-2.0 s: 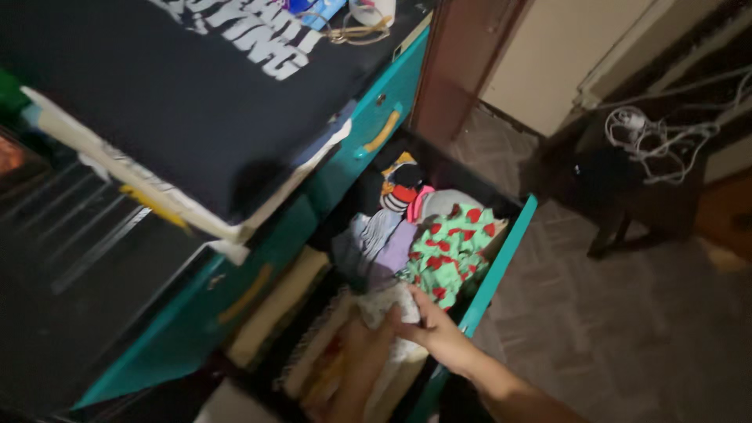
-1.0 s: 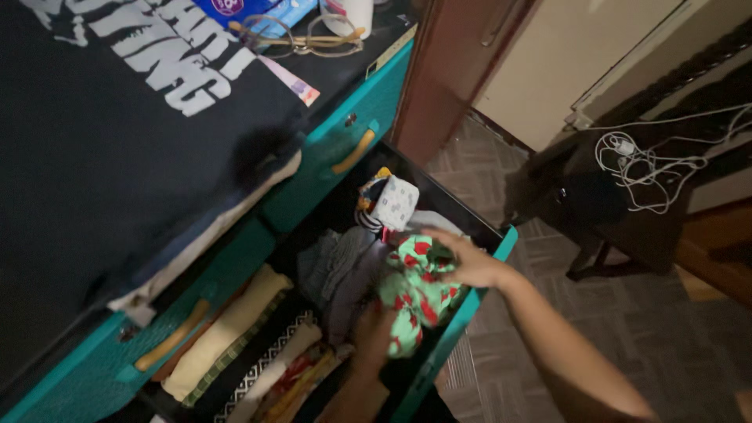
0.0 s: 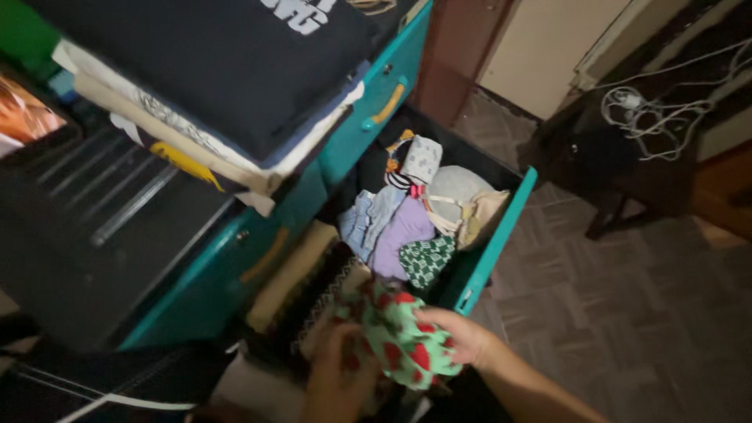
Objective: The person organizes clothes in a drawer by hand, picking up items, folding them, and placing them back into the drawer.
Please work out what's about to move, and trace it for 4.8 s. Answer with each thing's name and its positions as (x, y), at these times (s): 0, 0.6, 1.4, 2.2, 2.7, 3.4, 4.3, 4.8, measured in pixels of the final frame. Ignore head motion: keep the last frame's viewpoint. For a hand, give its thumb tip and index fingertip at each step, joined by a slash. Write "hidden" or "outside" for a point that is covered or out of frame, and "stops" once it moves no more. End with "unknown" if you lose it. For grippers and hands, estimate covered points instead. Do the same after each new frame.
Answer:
light green strawberry-print garment: (397, 335) (336, 376) (392, 245) (395, 262) stops
dark green patterned boxer briefs: (427, 260) (412, 271) (487, 256) (359, 346) (349, 360) (345, 359) (397, 359) (393, 359)
left hand: (379, 366)/(358, 326) (340, 397)/(323, 360) (403, 277)/(416, 277) (350, 348)/(353, 325) (322, 358)/(338, 345) (268, 420)/(261, 393) (389, 347)/(363, 315) (344, 328)/(334, 316)
right hand: (419, 317)/(392, 319) (411, 261)/(411, 250) (503, 268)/(504, 255) (366, 375)/(361, 310) (360, 381)/(354, 305) (418, 293)/(401, 275) (412, 344)/(399, 301) (431, 306)/(434, 279)

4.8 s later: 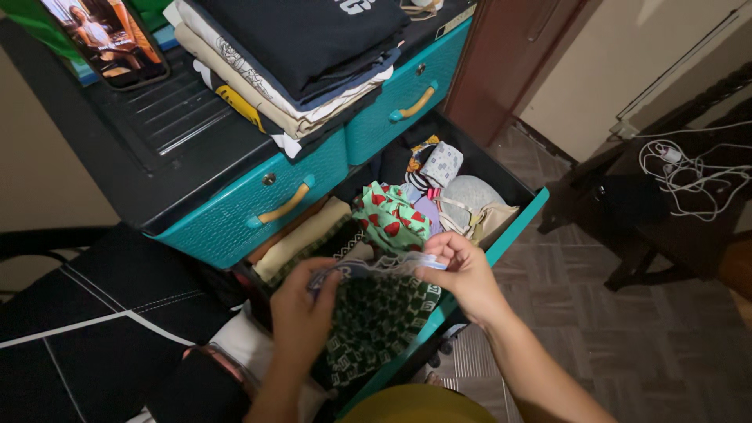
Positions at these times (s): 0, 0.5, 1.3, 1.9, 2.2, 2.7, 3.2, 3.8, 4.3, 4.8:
dark green patterned boxer briefs: (376, 315) (368, 313) (371, 322) (373, 303) (364, 283) (356, 289) (380, 260) (419, 256) (355, 310) (343, 313)
left hand: (338, 275)/(332, 264) (338, 290)/(323, 267) (321, 322)/(303, 327) (316, 304)/(347, 259) (340, 271)/(352, 248) (360, 263)/(344, 243) (383, 210)/(365, 202) (423, 221)/(410, 214) (254, 333)/(254, 321) (263, 353)/(271, 345)
right hand: (419, 275)/(426, 252) (417, 279)/(424, 273) (417, 264)/(438, 264) (396, 283)/(421, 269) (352, 317)/(364, 301) (356, 324)/(375, 304) (355, 297)/(383, 249) (402, 250)/(387, 252) (429, 261)/(433, 264) (406, 268)/(400, 250)

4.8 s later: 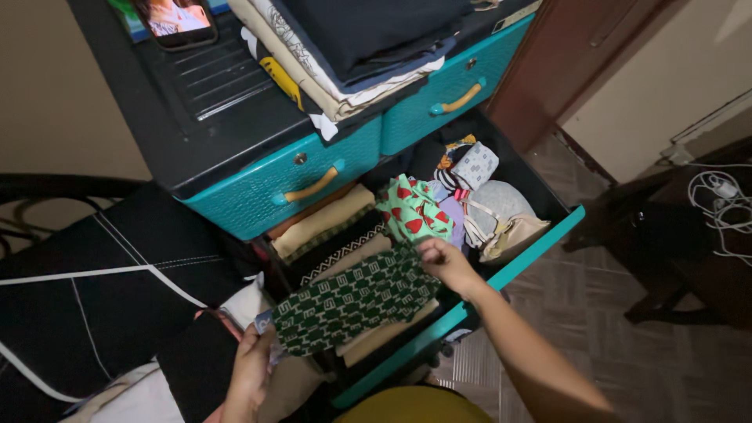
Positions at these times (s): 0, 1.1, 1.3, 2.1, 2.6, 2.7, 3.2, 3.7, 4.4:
dark green patterned boxer briefs: (353, 301) (351, 297) (353, 312) (352, 293) (347, 291) (347, 291) (343, 289) (345, 287) (337, 266)
left hand: (270, 327)/(278, 320) (265, 328)/(270, 325) (260, 340)/(265, 332) (258, 317)/(273, 320) (256, 314)/(259, 321) (259, 317)/(260, 327) (258, 321)/(268, 326) (279, 325)/(275, 327) (262, 297)/(259, 295)
right hand: (422, 267)/(419, 248) (421, 277)/(399, 244) (437, 315)/(408, 275) (414, 264)/(402, 232) (398, 253)/(395, 221) (399, 251)/(399, 219) (411, 326)/(395, 304) (385, 333)/(372, 309) (393, 269)/(382, 247)

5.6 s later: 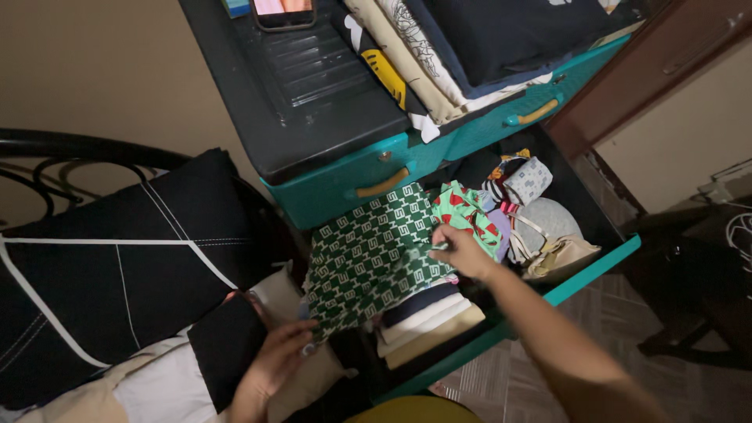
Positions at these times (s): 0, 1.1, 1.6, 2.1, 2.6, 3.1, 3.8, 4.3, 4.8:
dark green patterned boxer briefs: (370, 261) (366, 259) (363, 256) (367, 258) (372, 253) (367, 253) (369, 252) (401, 311) (410, 327)
left hand: (307, 336)/(316, 325) (315, 345)/(306, 321) (308, 332)/(302, 314) (316, 335)/(305, 310) (306, 312)/(300, 320) (299, 306)/(298, 306) (314, 324)/(308, 302) (336, 370)/(327, 346) (318, 355)/(315, 353)
right hand: (428, 259)/(432, 248) (413, 292)/(405, 267) (416, 288)/(413, 261) (422, 265)/(413, 240) (412, 240)/(408, 219) (417, 226)/(408, 209) (422, 270)/(412, 250) (482, 309)/(461, 299) (493, 333)/(487, 323)

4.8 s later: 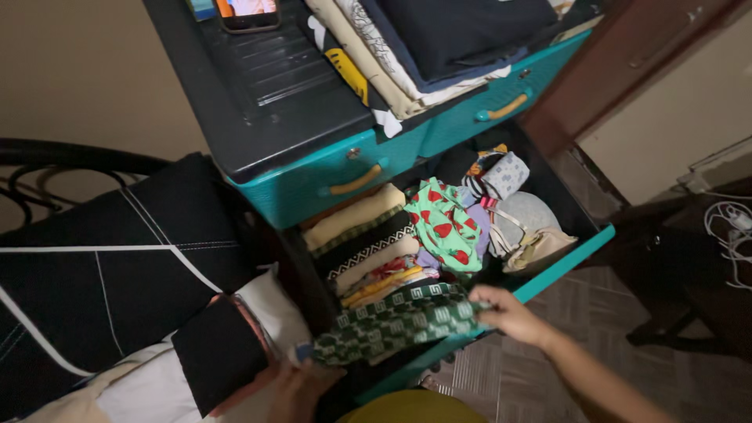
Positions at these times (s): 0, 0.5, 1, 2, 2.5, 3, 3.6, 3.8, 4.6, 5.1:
dark green patterned boxer briefs: (397, 323) (388, 321) (383, 316) (387, 315) (392, 317) (391, 341) (384, 339) (391, 348) (390, 346) (398, 256)
left hand: (307, 355)/(304, 353) (308, 338)/(307, 345) (303, 333)/(293, 333) (307, 313)/(304, 312) (318, 337)/(308, 326) (302, 388)/(311, 368) (304, 398)/(294, 351) (298, 404)/(299, 393) (304, 365)/(305, 342) (288, 291)/(293, 256)
right hand: (478, 325)/(472, 316) (453, 284)/(463, 277) (450, 284)/(461, 283) (446, 277)/(449, 272) (458, 305)/(462, 296) (471, 364)/(465, 354) (463, 349)/(458, 334) (481, 377)/(471, 365) (456, 339)/(476, 324) (483, 279)/(476, 242)

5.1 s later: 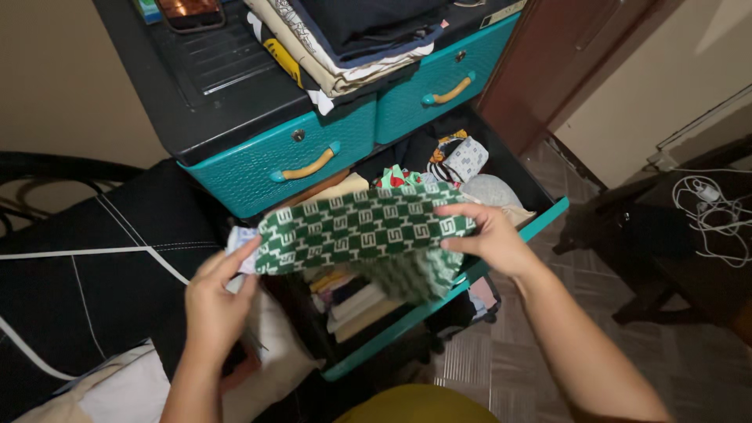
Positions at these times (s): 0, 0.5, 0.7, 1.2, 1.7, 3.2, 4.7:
dark green patterned boxer briefs: (358, 233) (370, 306) (369, 306) (367, 306) (370, 304) (355, 310) (364, 317)
left hand: (254, 275)/(255, 240) (310, 362)/(300, 356) (305, 359)/(302, 339) (310, 361)/(302, 332) (308, 364)/(296, 333) (267, 307)/(270, 319) (277, 350)/(281, 327)
right hand: (443, 248)/(433, 215) (448, 339)/(437, 319) (448, 330)/(434, 301) (446, 328)/(432, 296) (453, 325)/(439, 301) (425, 276)/(438, 269) (434, 300)/(434, 282)

